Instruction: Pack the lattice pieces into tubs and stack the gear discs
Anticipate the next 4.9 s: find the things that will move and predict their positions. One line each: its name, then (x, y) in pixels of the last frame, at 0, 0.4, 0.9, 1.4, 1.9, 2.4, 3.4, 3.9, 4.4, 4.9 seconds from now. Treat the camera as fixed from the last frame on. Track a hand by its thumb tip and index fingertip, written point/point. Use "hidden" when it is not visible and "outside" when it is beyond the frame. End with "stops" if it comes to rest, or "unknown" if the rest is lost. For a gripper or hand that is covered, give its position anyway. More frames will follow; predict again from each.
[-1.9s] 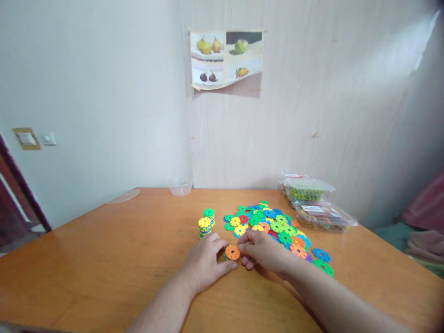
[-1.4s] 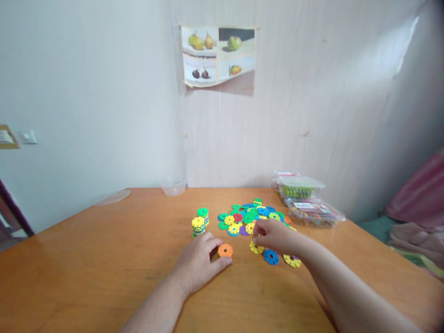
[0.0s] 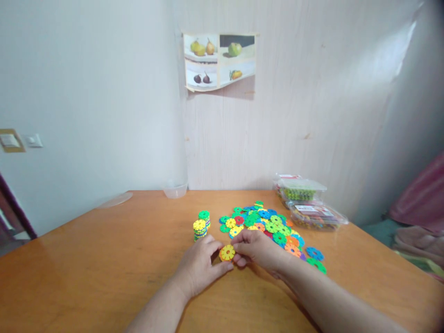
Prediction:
yellow gear disc: hidden (267, 245) (264, 240) (240, 245) (227, 252) (227, 252) (227, 252) hidden hidden hidden
blue gear disc: (273, 262) (273, 262) (273, 262) (273, 262) (273, 262) (272, 261) (261, 255) (228, 252) stops
right hand: (233, 250)/(232, 250) (264, 234)/(265, 235) (268, 245)/(268, 239) (244, 241)/(245, 244) (235, 252)/(231, 255) (273, 266)/(273, 253) (258, 251)/(259, 246) (234, 248)/(236, 244) (258, 225)/(258, 226) (259, 245)/(266, 243)

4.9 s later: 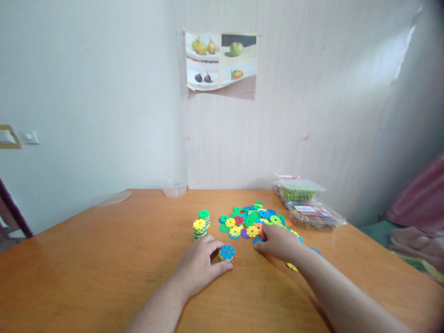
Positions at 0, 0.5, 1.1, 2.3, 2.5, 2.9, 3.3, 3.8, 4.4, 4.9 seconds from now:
blue gear disc: (258, 242) (253, 244) (237, 243) (226, 251) (226, 251) (226, 251) hidden hidden hidden hidden
yellow gear disc: (252, 231) (252, 231) hidden (251, 232) (252, 232) (236, 236) (226, 250) stops
yellow gear disc: (234, 231) (234, 231) (234, 231) (234, 231) (234, 231) (234, 231) (234, 231) (234, 231) (240, 239) (238, 233)
right hand: (259, 244)/(266, 243) (253, 249)/(260, 246) (241, 240)/(243, 238) (251, 235)/(253, 232) (252, 236)/(255, 230) (240, 233)/(242, 233) (232, 244)/(234, 243) (243, 234)/(237, 227) (242, 243)/(245, 241) (243, 227)/(247, 236)

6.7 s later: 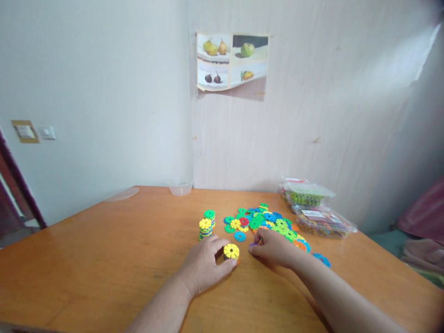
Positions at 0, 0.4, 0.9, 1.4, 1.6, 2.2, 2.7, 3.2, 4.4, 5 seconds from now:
purple gear disc: (253, 247) (255, 249) (241, 241) (233, 248) (233, 248) (233, 248) (233, 248) hidden hidden hidden
light blue gear disc: (240, 236) (240, 236) (240, 236) (240, 236) (240, 236) (248, 243) (238, 243) (231, 247) stops
lime green gear disc: hidden hidden hidden hidden hidden hidden hidden hidden (273, 232) (236, 247)
right hand: (254, 250)/(258, 247) (255, 253)/(258, 248) (244, 237)/(249, 237) (243, 239)/(243, 240) (247, 238)/(243, 233) (245, 246)/(251, 245) (240, 235)/(243, 238) (239, 246)/(238, 248) (274, 231)/(276, 231) (239, 238)/(242, 243)

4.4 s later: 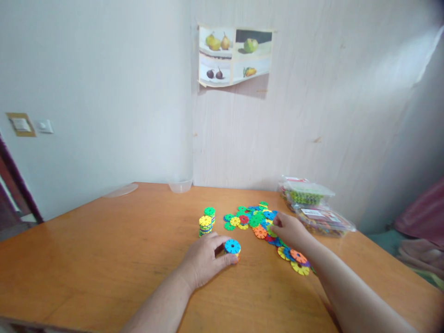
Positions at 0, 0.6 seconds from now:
lime green gear disc: (273, 230) (236, 244)
right hand: (273, 229)/(276, 229) (239, 235)/(242, 241)

